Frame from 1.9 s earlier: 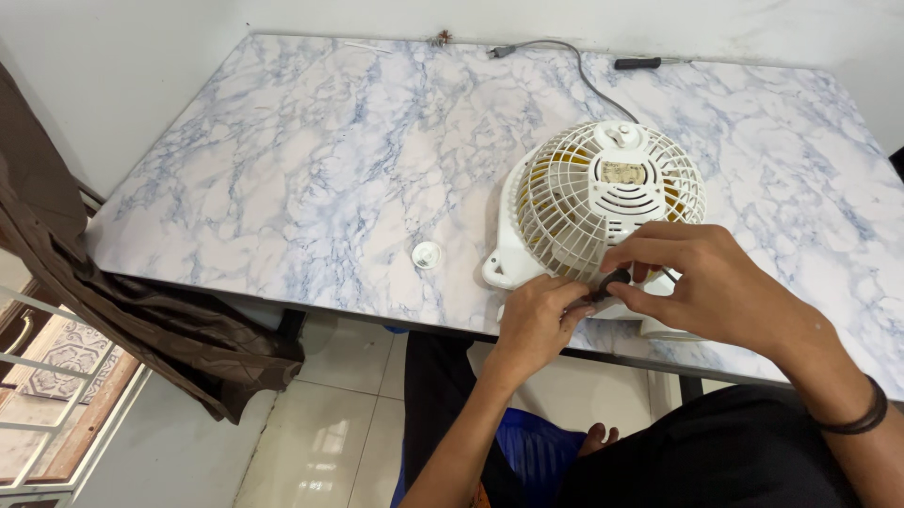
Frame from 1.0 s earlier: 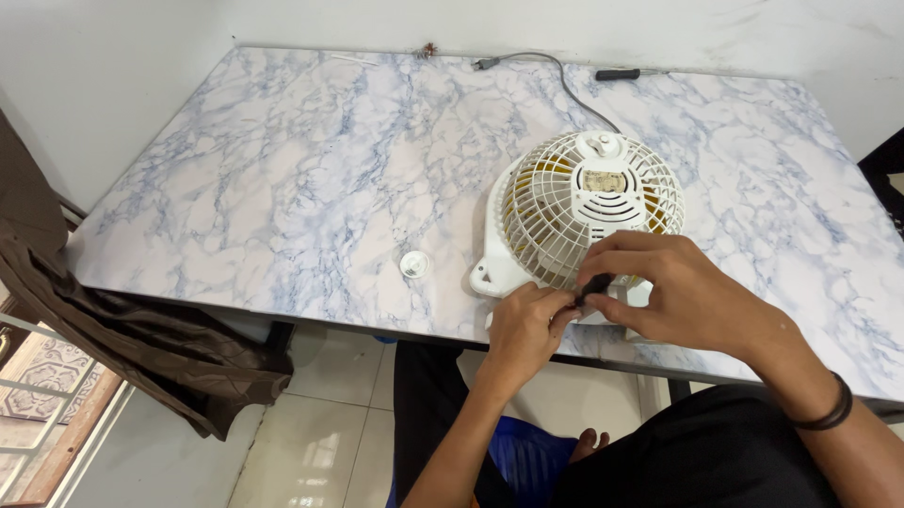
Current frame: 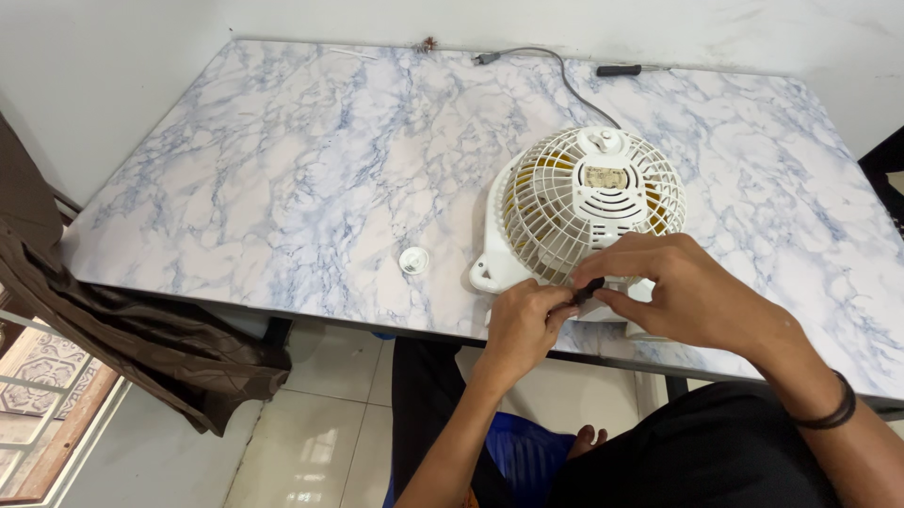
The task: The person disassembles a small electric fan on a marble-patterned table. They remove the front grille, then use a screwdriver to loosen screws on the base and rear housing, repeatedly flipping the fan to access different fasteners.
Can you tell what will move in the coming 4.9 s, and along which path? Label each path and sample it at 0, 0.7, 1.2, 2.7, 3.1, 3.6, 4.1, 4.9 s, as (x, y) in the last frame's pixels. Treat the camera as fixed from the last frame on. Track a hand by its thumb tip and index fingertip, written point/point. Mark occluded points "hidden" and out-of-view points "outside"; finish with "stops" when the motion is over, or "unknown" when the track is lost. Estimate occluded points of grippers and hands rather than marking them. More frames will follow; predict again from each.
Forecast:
right hand: (599, 299)/(579, 280) (595, 300)/(578, 277) (603, 301)/(581, 281) (597, 289)/(593, 266) (595, 293)/(586, 266) (599, 296)/(580, 269) stops

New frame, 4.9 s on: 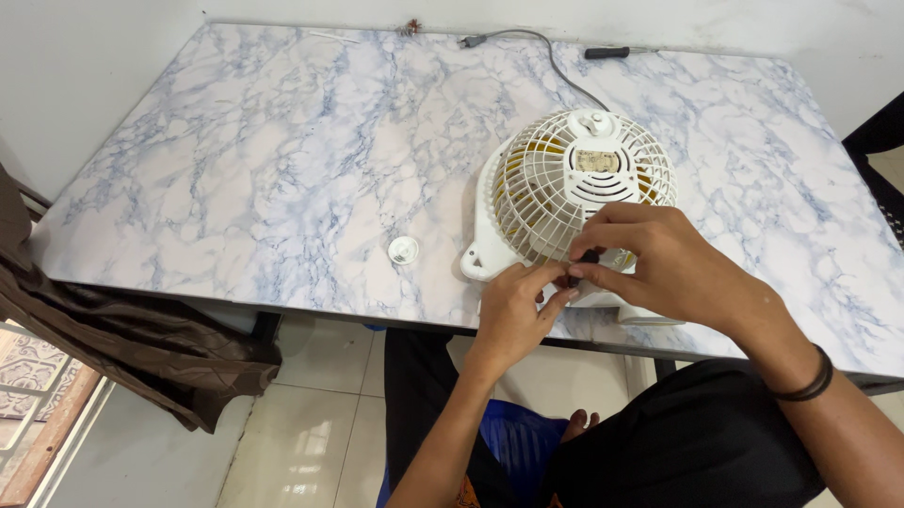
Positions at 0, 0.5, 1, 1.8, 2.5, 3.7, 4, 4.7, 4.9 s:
black-handled screwdriver: (583, 264) (584, 264) (582, 262) (586, 267) (581, 272) (583, 269) (584, 273) (584, 277) (591, 282)
right hand: (580, 275)/(572, 256) (582, 268)/(577, 245) (578, 273)/(574, 250) (585, 277)/(575, 253) (587, 285)/(572, 265) stops

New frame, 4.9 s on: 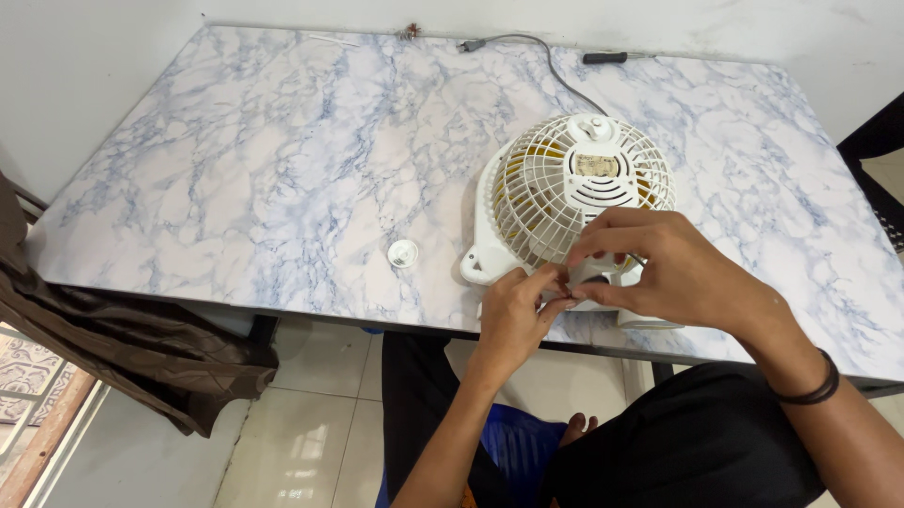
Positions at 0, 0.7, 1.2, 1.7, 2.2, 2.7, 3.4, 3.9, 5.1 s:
black-handled screwdriver: (592, 284) (591, 277) (575, 274) (579, 273) (579, 275) (584, 271) (580, 271) (580, 271) (585, 265)
right hand: (587, 293)/(574, 268) (585, 284)/(581, 259) (584, 289)/(567, 259) (589, 285)/(568, 260) (588, 286)/(568, 264) (581, 282)/(567, 252) (585, 285)/(571, 266) (588, 283)/(572, 262) (596, 275)/(579, 253)

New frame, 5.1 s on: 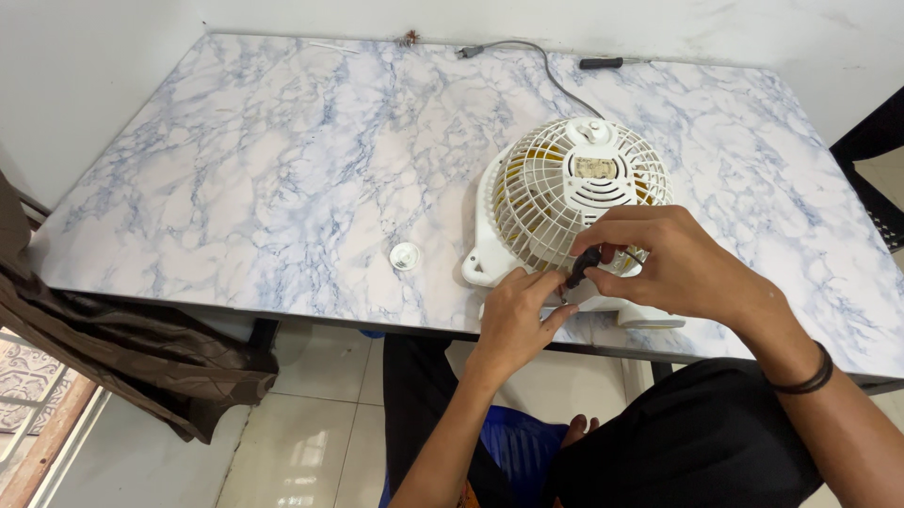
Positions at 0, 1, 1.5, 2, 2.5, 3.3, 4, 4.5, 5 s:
black-handled screwdriver: (583, 265) (580, 263) (582, 266) (586, 268) (585, 270) (582, 263) (608, 251) (626, 243) (625, 248)
left hand: (572, 310)/(565, 282) (566, 298)/(567, 285) (568, 300)/(568, 287) (565, 300)/(569, 285) (569, 301)/(567, 290) (571, 299)/(564, 290) (537, 266)/(540, 257) (544, 167)/(492, 151) (508, 148)/(509, 165)
right hand: (594, 275)/(577, 253) (588, 274)/(573, 252) (585, 277)/(573, 253) (591, 276)/(584, 253) (592, 283)/(580, 260) (577, 282)/(570, 261) (688, 184)/(660, 172) (623, 326)/(582, 267) (613, 314)/(586, 272)

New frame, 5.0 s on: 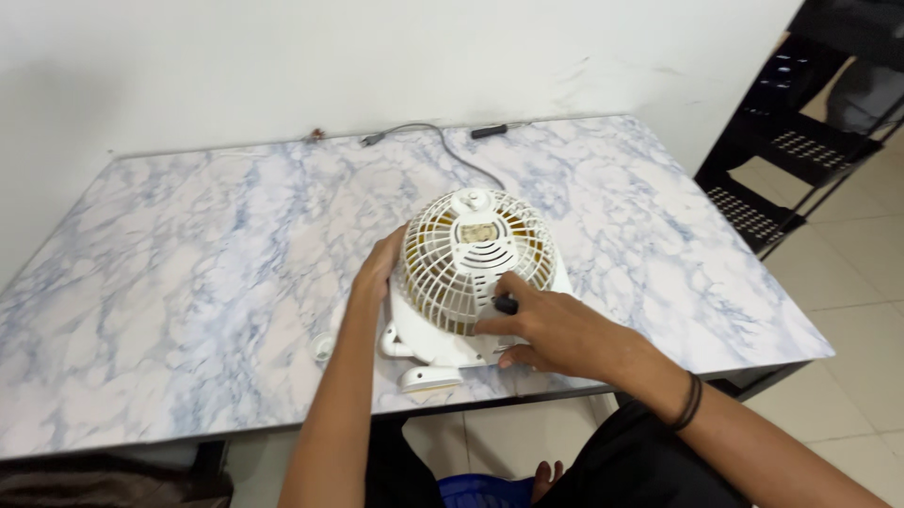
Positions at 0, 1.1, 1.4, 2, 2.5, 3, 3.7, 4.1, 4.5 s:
white and yellow electric fan: (475, 277) (443, 137) (440, 136) (482, 214) (467, 189) (508, 201) (567, 212) (566, 214) (561, 208)
black-handled screwdriver: (506, 305) (502, 227) (484, 219) (519, 226) (551, 233) (605, 208) (627, 169) (642, 141) (638, 132)
left hand: (409, 223)/(418, 235) (362, 78)/(358, 95) (382, 119)/(352, 99) (469, 250)/(432, 204) (422, 190)/(396, 161) (438, 182)/(433, 174) (506, 176)/(503, 175) (463, 194)/(481, 187) (456, 266)/(466, 259)
right hand: (508, 369)/(477, 334) (495, 242)/(476, 231) (502, 249)/(470, 227) (541, 256)/(541, 238) (520, 254)/(535, 232) (573, 201)/(587, 171) (603, 197)/(643, 156) (592, 169)/(596, 147) (600, 170)/(595, 145)

